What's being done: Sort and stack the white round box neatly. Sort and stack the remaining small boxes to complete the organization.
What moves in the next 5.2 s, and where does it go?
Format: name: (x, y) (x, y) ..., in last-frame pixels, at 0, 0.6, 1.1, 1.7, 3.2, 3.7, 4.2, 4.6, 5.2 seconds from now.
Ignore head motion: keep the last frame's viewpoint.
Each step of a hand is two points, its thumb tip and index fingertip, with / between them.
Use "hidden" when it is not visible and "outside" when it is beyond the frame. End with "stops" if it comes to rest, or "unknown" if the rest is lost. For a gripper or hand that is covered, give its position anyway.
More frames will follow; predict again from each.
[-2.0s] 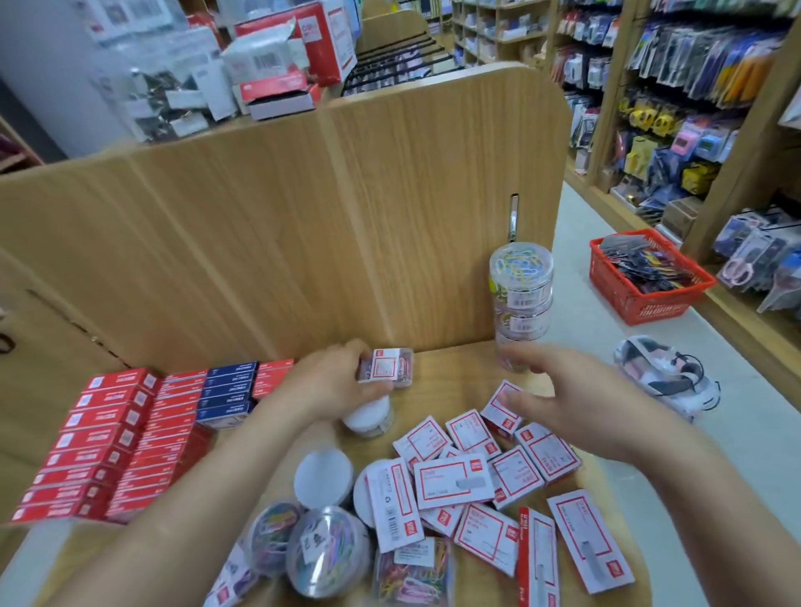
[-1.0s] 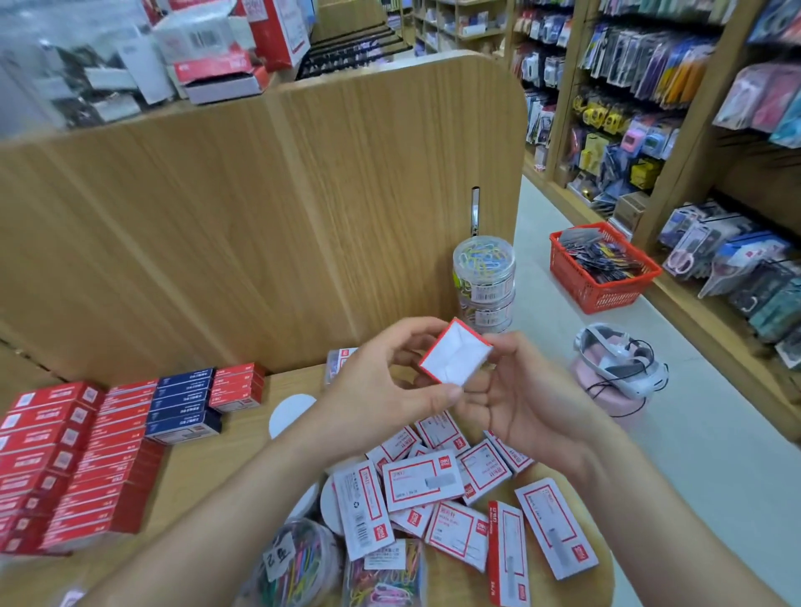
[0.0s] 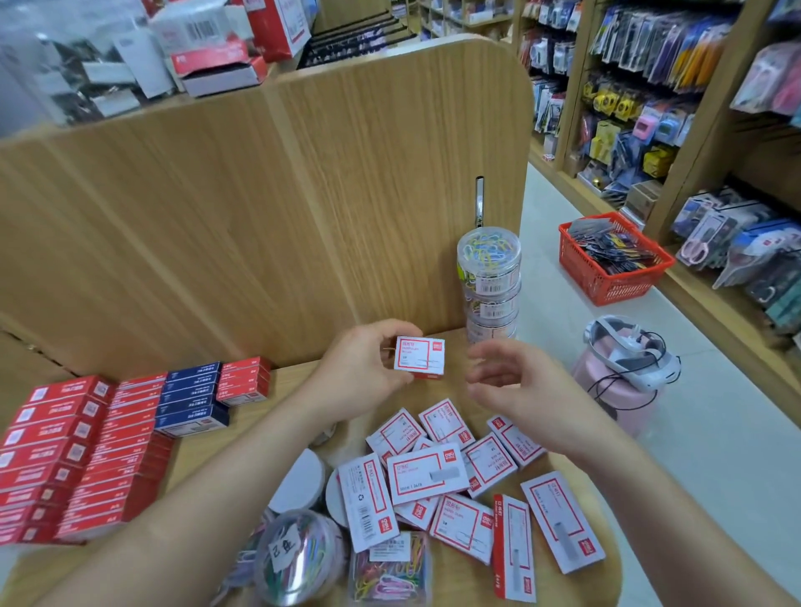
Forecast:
small red and white box: (419, 357) (425, 366) (410, 369) (410, 368) (413, 382) (413, 382) hidden hidden hidden
small red and white box: (444, 422) (441, 421) (439, 421) (453, 369) (411, 356) (411, 356) (411, 356) hidden hidden
small red and white box: (397, 434) (397, 434) (397, 434) (397, 434) (394, 441) (386, 428) (382, 393) (397, 364) (414, 343)
left hand: (415, 375)/(427, 338) (432, 381)/(441, 336) (410, 380)/(418, 352) (398, 379)/(411, 345) (367, 440)/(433, 421) (385, 446)/(394, 403) (390, 423)/(375, 372) (393, 397)/(397, 327) (432, 371)/(415, 328)
right hand: (467, 389)/(464, 357) (425, 435)/(415, 393) (434, 448)/(423, 405) (448, 366)/(436, 367) (437, 419)/(418, 415) (387, 431)/(396, 423) (404, 418)/(392, 370) (401, 396)/(400, 354) (417, 383)/(400, 364)

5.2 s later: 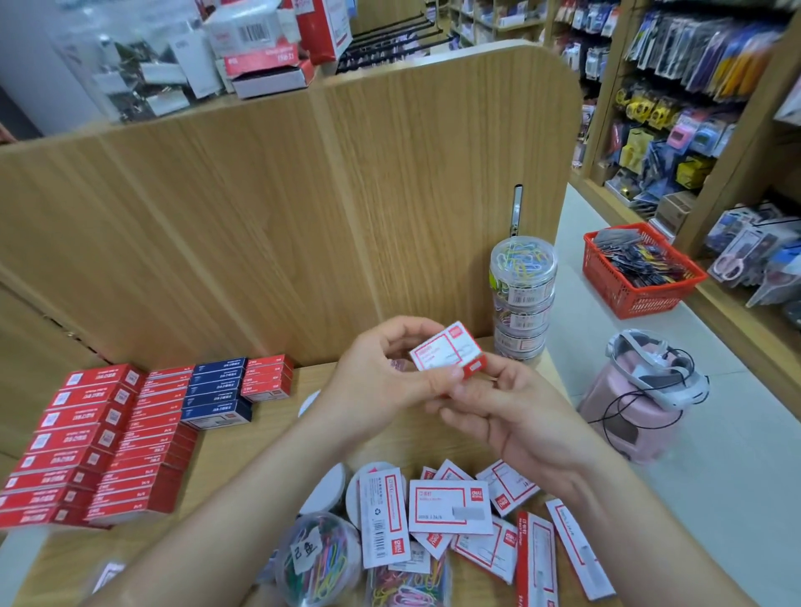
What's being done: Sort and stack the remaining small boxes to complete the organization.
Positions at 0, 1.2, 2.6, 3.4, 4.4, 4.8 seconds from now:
small red and white box: hidden (452, 389) (474, 360) stops
small red and white box: hidden (448, 377) (474, 344) stops
small red and white box: (447, 352) (445, 351) (470, 318) (481, 318) stops
small red and white box: (549, 452) (549, 452) (549, 452) (552, 440) (535, 404) (564, 399)
left hand: (462, 380)/(445, 336) (439, 394)/(434, 340) (480, 347)/(438, 354) (560, 489)/(513, 444) (536, 429)/(559, 371) (518, 400)/(538, 351)
right hand: (447, 393)/(428, 371) (472, 391)/(448, 368) (514, 349)/(543, 322) (546, 468)/(530, 418) (557, 380)/(517, 365) (569, 417)/(545, 361)

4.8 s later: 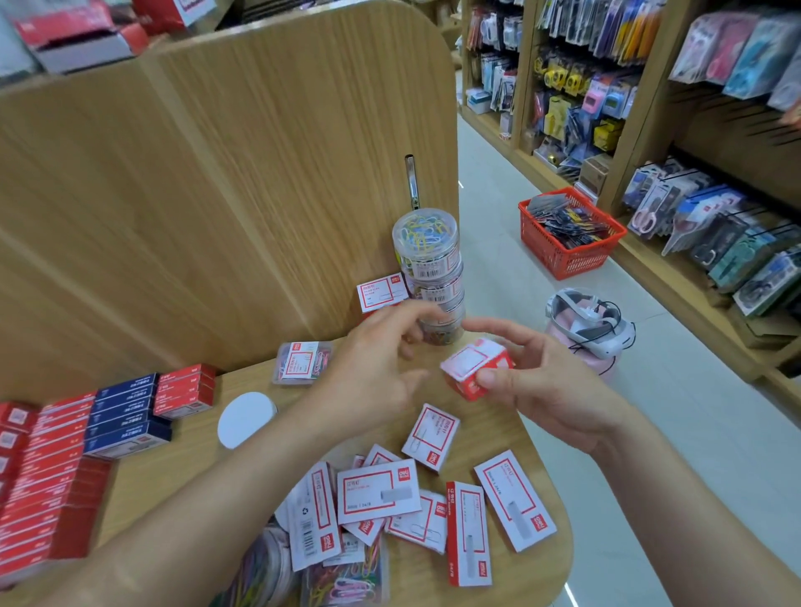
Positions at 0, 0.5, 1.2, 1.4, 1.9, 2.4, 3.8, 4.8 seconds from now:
small red and white box: (477, 367) (473, 372) (458, 379) (457, 379) (452, 382) (462, 392) (386, 294) (381, 299)
small red and white box: (431, 436) (421, 390) (409, 390) (388, 366) (450, 349) (459, 366) (376, 264) (372, 268)
flat white staple box: (378, 491) (378, 491) (378, 491) (378, 491) (378, 491) (378, 491) (378, 491) (383, 448)
flat white staple box: (469, 533) (469, 533) (469, 533) (469, 533) (469, 533) (469, 533) (469, 533) (460, 490)
left hand: (437, 374)/(450, 323) (426, 396)/(433, 365) (433, 402)/(412, 373) (406, 396)/(405, 346) (471, 400)/(458, 330) (456, 395)/(460, 337) (374, 299)/(364, 262) (398, 474)/(408, 404)
right hand: (478, 383)/(460, 331) (461, 389)/(469, 346) (456, 402)/(445, 358) (452, 404)/(443, 351) (449, 378)/(444, 338) (472, 399)/(461, 350) (435, 309)/(450, 255) (449, 525)/(423, 443)

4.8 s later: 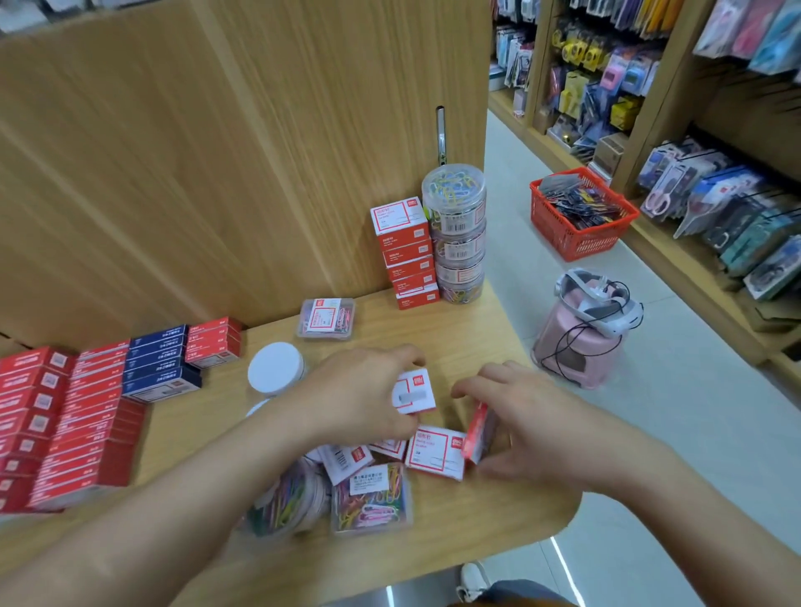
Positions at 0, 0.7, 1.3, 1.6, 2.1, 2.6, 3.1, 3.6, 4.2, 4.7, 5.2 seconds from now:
small red and white box: (436, 451) (436, 451) (437, 404) (442, 350) (431, 312) (437, 305) (447, 301) (450, 312) (454, 303) (445, 275) (419, 276)
small red and white box: (389, 447) (394, 410) (384, 376) (363, 316) (388, 318) (387, 305) (395, 305) (414, 310) (398, 300) (380, 247) (392, 240)
flat white staple box: (407, 393) (384, 335) stops
flat white staple box: (479, 432) (467, 353) (463, 341) stops
left hand: (420, 416)/(429, 355) (431, 407)/(428, 360) (396, 388)/(396, 353) (349, 291)/(400, 301) (436, 363)/(414, 295) (427, 345)/(419, 280) (449, 348)/(436, 273) (469, 357)/(445, 265) (443, 359)/(430, 257) (374, 307)/(408, 220) (407, 294)/(395, 215)
right hand: (468, 462)/(443, 390) (446, 369)/(453, 335) (430, 424)/(425, 378) (436, 390)/(428, 341) (426, 342)/(436, 283) (439, 338)/(428, 288) (464, 287)/(429, 307) (454, 279)/(406, 309) (441, 314)/(428, 295) (430, 320)/(435, 251) (392, 304)/(403, 233)

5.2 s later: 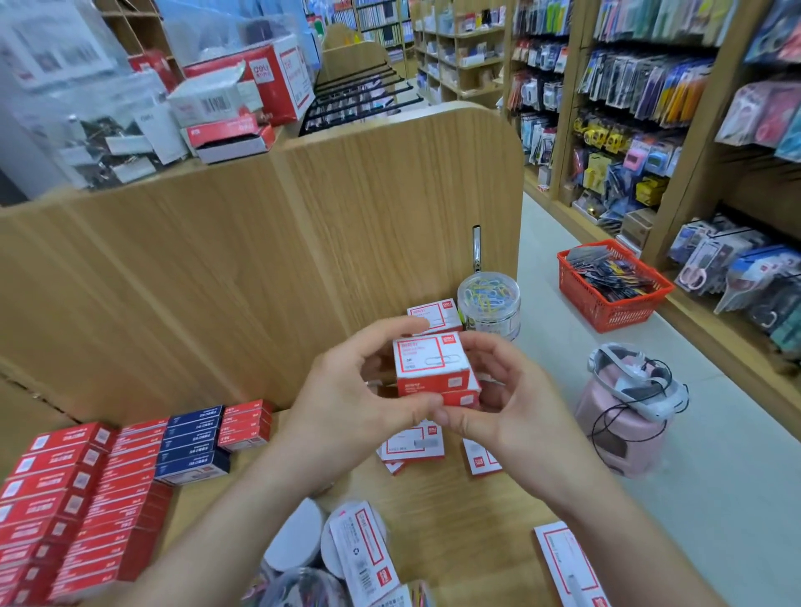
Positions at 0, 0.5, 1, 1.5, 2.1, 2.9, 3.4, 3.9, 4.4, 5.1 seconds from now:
small red and white box: (456, 392) (439, 319) stops
small red and white box: (432, 360) (420, 294) (430, 285) stops
flat white staple box: (412, 442) (412, 442) (412, 442) (412, 442) (412, 442) (412, 442) (412, 442) (412, 442) (412, 442) (425, 499)
flat white staple box: (482, 457) (482, 457) (482, 457) (482, 457) (482, 457) (482, 457) (482, 457) (482, 457) (482, 457) (484, 494)
flat white staple box: (394, 464) (394, 464) (394, 464) (394, 464) (394, 464) (394, 464) (394, 464) (394, 464) (394, 464) (417, 476)
left hand: (444, 410)/(434, 331) (429, 324)/(410, 267) (429, 316)/(414, 263) (434, 338)/(419, 264) (463, 401)/(450, 402) (421, 358)/(385, 294) (429, 348)/(425, 263) (427, 322)/(416, 259) (399, 378)/(390, 356) (383, 416)/(384, 390)
right hand: (427, 415)/(441, 344) (482, 344)/(514, 271) (482, 339)/(505, 275) (478, 356)/(508, 276) (475, 350)/(518, 271) (464, 333)/(465, 271) (446, 317)/(443, 272) (449, 321)/(454, 261) (496, 442)/(487, 394) (450, 524)/(439, 443)

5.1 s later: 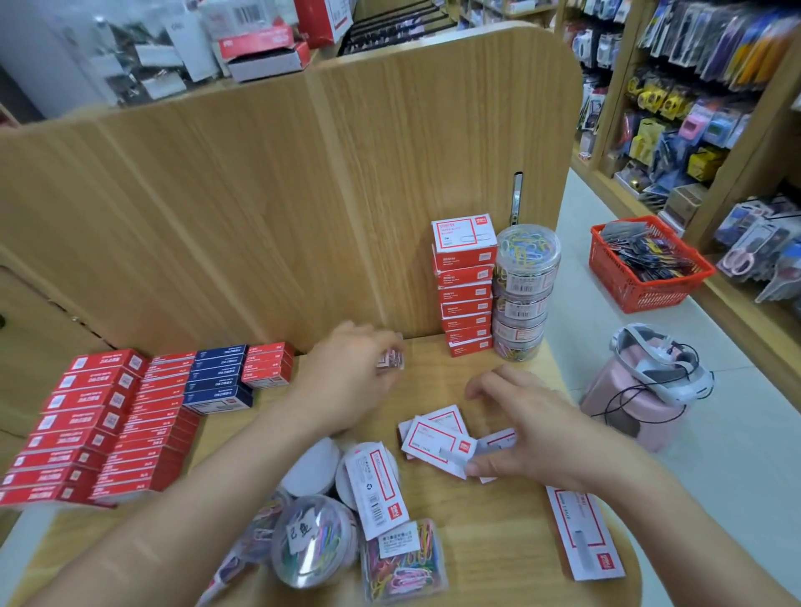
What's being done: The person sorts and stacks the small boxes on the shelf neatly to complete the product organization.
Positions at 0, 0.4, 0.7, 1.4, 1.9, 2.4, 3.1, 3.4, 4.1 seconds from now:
flat white staple box: (498, 448) (501, 474) (503, 496) (490, 477) stops
flat white staple box: (433, 424) (437, 440) (439, 452) (445, 479) stops
clear rectangular clip case: (389, 359) (390, 359) (392, 360) (395, 379) (414, 376) (398, 397) (478, 396) (475, 387) (393, 407)
round box with white lid: (350, 394) (350, 394) (317, 400) (320, 384) (320, 365) (326, 361) (326, 361) (326, 361) (331, 370)
clear round tub of colored clips: (314, 541) (314, 541) (314, 541) (314, 541) (314, 541) (328, 538) (413, 347) stops
left hand: (402, 367)/(404, 342) (393, 383)/(382, 340) (358, 418)/(351, 373) (354, 389)/(352, 359) (344, 381)/(342, 350) (348, 568)/(354, 472) (427, 376)/(411, 327) (430, 372)/(414, 319) (344, 388)/(327, 346)
right hand: (461, 472)/(456, 397) (439, 459)/(421, 425) (444, 487)/(425, 441) (390, 409)/(392, 355) (400, 371)/(399, 338) (383, 429)/(380, 404) (474, 429)/(457, 382) (470, 420)/(469, 366) (390, 434)/(391, 385)

